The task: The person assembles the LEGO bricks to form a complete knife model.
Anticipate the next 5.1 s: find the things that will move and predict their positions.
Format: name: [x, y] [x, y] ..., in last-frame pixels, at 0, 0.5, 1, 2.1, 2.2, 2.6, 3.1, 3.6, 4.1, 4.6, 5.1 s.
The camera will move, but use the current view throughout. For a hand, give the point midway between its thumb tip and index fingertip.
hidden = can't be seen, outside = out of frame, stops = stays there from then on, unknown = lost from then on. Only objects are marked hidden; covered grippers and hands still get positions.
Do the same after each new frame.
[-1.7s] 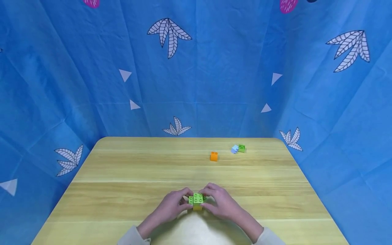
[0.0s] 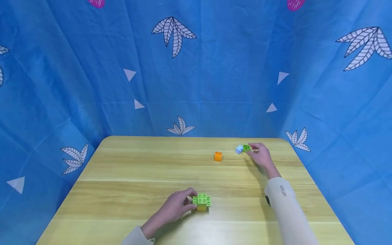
small green square brick: [246, 148] [247, 148] [247, 150] [239, 149] [238, 149] [235, 150] [230, 152] [227, 156] [223, 160] [220, 164] [216, 170]
right hand: [248, 147] [246, 147] [247, 150] [237, 148] [236, 148] [233, 149] [228, 152] [227, 156] [222, 159] [219, 164] [214, 170]

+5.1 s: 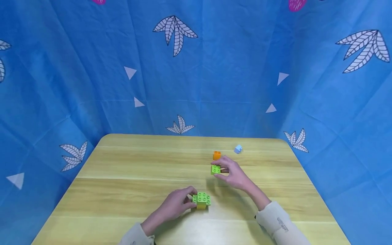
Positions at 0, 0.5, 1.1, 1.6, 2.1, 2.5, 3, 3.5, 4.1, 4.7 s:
small green square brick: [216, 169] [211, 180] [206, 190] [205, 193] [204, 194] stops
right hand: [213, 169] [209, 181] [205, 189] [203, 193] [201, 195] stops

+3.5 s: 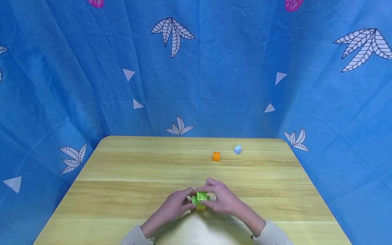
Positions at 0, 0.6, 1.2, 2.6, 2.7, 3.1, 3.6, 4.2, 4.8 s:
light blue square brick: [238, 149] [238, 149] [238, 149] [238, 149] [238, 149] [239, 152] [232, 147] [219, 154] [210, 170]
right hand: [200, 196] [200, 197] [200, 197] [238, 147] [238, 148] [238, 149] [231, 146] [217, 152] [208, 169]

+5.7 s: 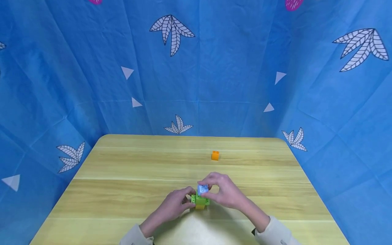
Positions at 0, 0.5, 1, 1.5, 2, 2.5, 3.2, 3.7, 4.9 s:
right hand: [201, 189] [200, 191] [200, 191] [200, 193] [200, 193] [200, 193] [205, 175] [216, 152] [215, 158]

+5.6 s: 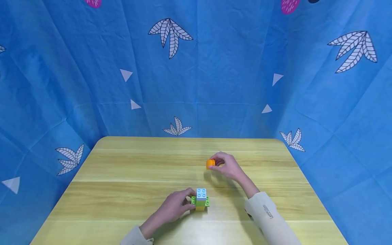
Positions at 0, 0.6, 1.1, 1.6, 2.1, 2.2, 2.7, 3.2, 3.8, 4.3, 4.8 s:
orange curved brick: [211, 164] [209, 172] [207, 178] [204, 184] [203, 188] stops
right hand: [210, 164] [209, 172] [206, 178] [203, 185] [202, 188] stops

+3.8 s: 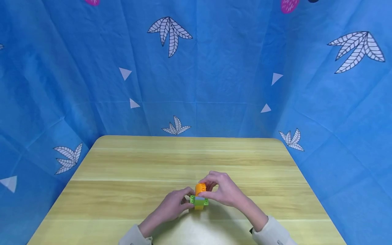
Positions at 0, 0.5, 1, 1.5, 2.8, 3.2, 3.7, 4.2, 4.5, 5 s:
right hand: [201, 190] [200, 190] [200, 190] [201, 191] [205, 192] [206, 202] [206, 205] [206, 205] [204, 204] [204, 198]

